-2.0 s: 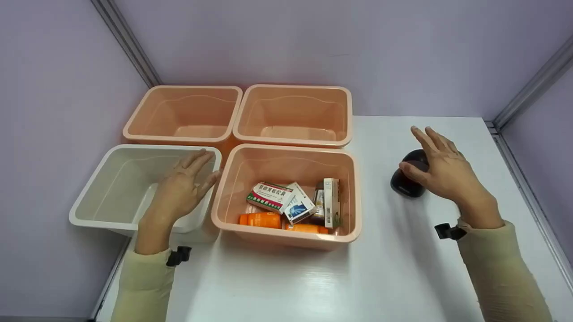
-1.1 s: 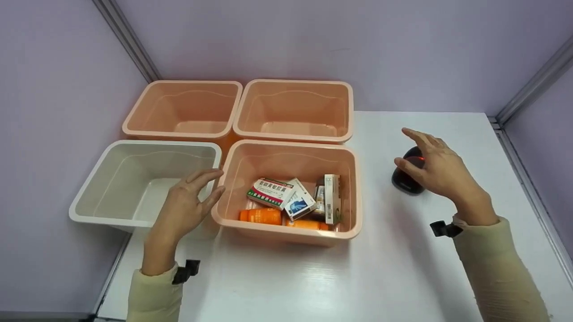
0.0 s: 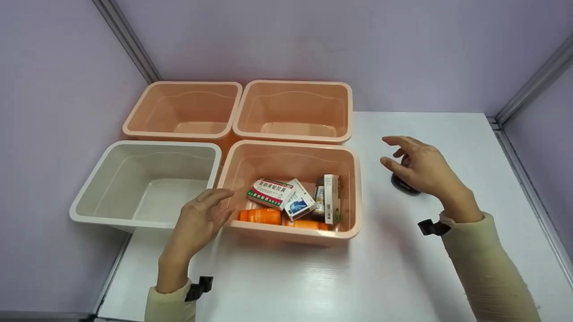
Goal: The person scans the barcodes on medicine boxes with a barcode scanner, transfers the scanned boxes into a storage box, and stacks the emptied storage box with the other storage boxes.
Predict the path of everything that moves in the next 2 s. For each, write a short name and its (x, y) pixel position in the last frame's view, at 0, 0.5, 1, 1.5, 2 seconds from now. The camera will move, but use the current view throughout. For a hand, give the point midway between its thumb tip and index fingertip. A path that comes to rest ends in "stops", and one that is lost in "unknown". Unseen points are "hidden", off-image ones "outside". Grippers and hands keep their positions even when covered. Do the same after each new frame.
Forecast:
right hand: (381, 149) (371, 152) (359, 154) (348, 158) (340, 163)

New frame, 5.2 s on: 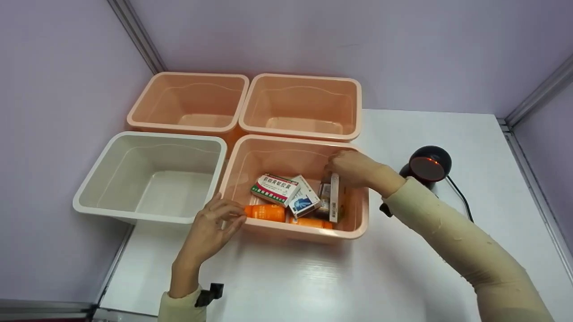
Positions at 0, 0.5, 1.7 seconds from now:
white and light green medicine box: hidden (335, 193) (328, 174)

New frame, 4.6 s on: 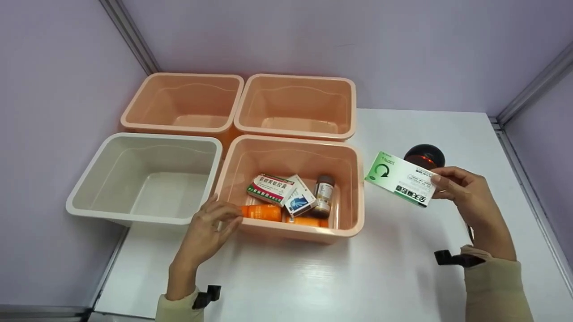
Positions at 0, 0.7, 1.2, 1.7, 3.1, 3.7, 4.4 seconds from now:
white and light green medicine box: (401, 179) (411, 190) (418, 194) (419, 194) (397, 158) (384, 142) (365, 124)
right hand: (430, 176) (437, 189) (443, 195) (444, 195) (424, 157) (411, 141) (393, 122)

